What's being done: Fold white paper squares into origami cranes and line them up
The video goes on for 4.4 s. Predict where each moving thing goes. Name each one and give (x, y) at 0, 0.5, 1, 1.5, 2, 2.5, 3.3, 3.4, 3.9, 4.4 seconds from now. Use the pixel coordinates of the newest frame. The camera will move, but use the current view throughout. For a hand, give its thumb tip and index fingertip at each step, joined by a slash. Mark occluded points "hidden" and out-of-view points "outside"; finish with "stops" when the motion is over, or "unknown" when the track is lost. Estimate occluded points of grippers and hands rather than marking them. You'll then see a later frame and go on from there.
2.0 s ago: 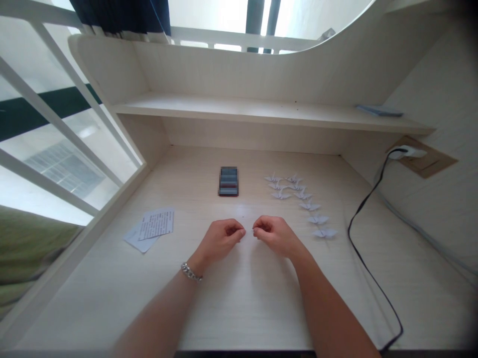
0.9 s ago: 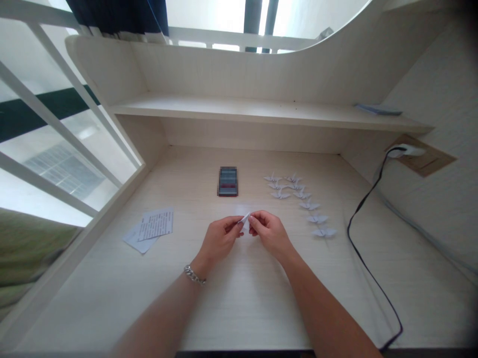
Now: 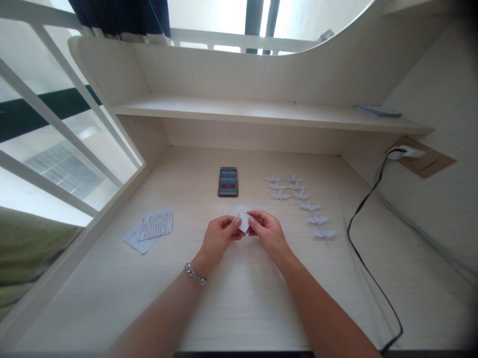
left hand: (242, 220)/(244, 224) (247, 224)/(246, 227) (241, 222)/(242, 220) (244, 228)/(243, 223) (246, 231)/(246, 223) (242, 225)/(239, 224) (239, 228)/(240, 224) (239, 227)/(241, 222) (243, 228)/(244, 218) (240, 223)/(238, 215)
right hand: (249, 218)/(246, 215) (251, 218)/(249, 222) (249, 222)/(244, 223) (248, 221)/(242, 220) (248, 221)/(245, 222) (249, 222)/(243, 222) (246, 229)/(244, 222) (247, 226)/(245, 221) (249, 221)/(245, 219) (248, 221)/(245, 220)

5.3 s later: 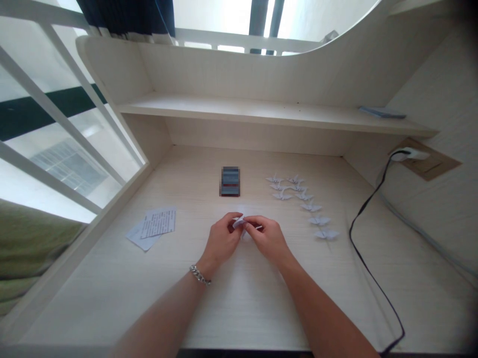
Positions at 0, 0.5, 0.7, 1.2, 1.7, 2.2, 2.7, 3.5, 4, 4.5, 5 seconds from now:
partly folded white origami paper: (240, 223) (241, 225) (241, 226) (244, 229) (243, 228) (243, 229) (244, 230) (244, 227) (244, 226) (249, 223) (249, 224)
left hand: (243, 226)/(244, 217) (245, 223)/(245, 218) (246, 225)/(246, 219) (246, 227)/(249, 218) (250, 228)/(248, 220) (246, 225)/(249, 223) (248, 228)/(250, 231) (246, 230)/(248, 222) (248, 226)/(248, 222) (244, 220)/(247, 217) (243, 220)/(247, 218)

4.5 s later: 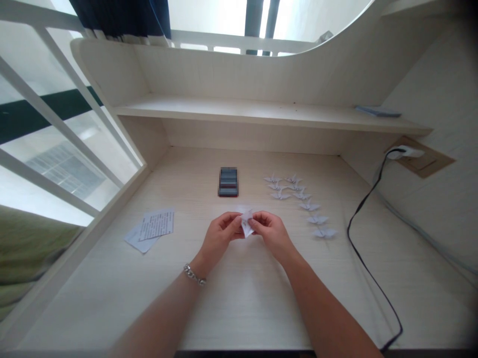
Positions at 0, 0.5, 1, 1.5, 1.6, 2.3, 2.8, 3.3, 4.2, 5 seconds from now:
partly folded white origami paper: (246, 224) (247, 224) (245, 228) (245, 227) (246, 227) (246, 227) (244, 229) (245, 236) (247, 242) (243, 229)
left hand: (241, 221)/(244, 218) (240, 220)/(245, 218) (244, 230)/(245, 225) (244, 226)/(245, 222) (245, 226)/(245, 223) (243, 223)/(245, 221) (244, 223)/(245, 224) (248, 231)/(247, 232) (250, 236)/(250, 240) (247, 230)/(243, 218)

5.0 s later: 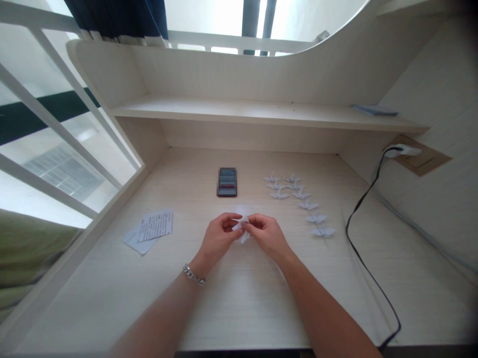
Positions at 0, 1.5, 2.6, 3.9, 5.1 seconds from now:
partly folded white origami paper: (242, 229) (243, 229) (244, 220) stops
left hand: (246, 230)/(242, 219) (242, 227)/(240, 223) (245, 227)/(244, 225) (239, 223)/(235, 214) (238, 219)/(238, 214)
right hand: (244, 225)/(241, 225) (247, 227)/(247, 223) (247, 221)/(250, 216) (247, 220)/(244, 224) (247, 222)/(243, 217)

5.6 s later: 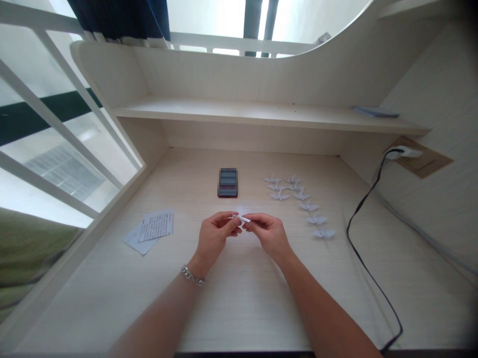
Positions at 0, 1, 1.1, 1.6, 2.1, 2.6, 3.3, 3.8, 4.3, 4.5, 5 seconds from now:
partly folded white origami paper: (242, 220) (241, 220) (241, 220) (243, 220) (241, 228) stops
left hand: (239, 221)/(238, 214) (235, 219)/(237, 215) (235, 219)/(237, 216) (239, 225)/(239, 219) (242, 227)/(239, 215) (241, 228)/(240, 222) (243, 224)/(244, 220) (241, 229)/(242, 218) (243, 223)/(245, 222) (244, 225)/(245, 222) (247, 229)/(249, 221)

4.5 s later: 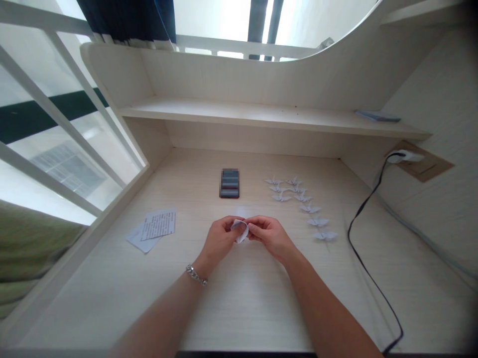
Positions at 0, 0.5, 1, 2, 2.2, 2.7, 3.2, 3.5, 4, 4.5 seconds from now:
left hand: (246, 226)/(247, 222) (249, 229)/(251, 221) (249, 231)/(247, 218) (250, 234)/(247, 219) (251, 238)/(248, 218) (248, 229)/(246, 219) (246, 229)/(247, 216) (246, 228)/(246, 217) (246, 229)/(247, 217) (245, 232)/(246, 222)

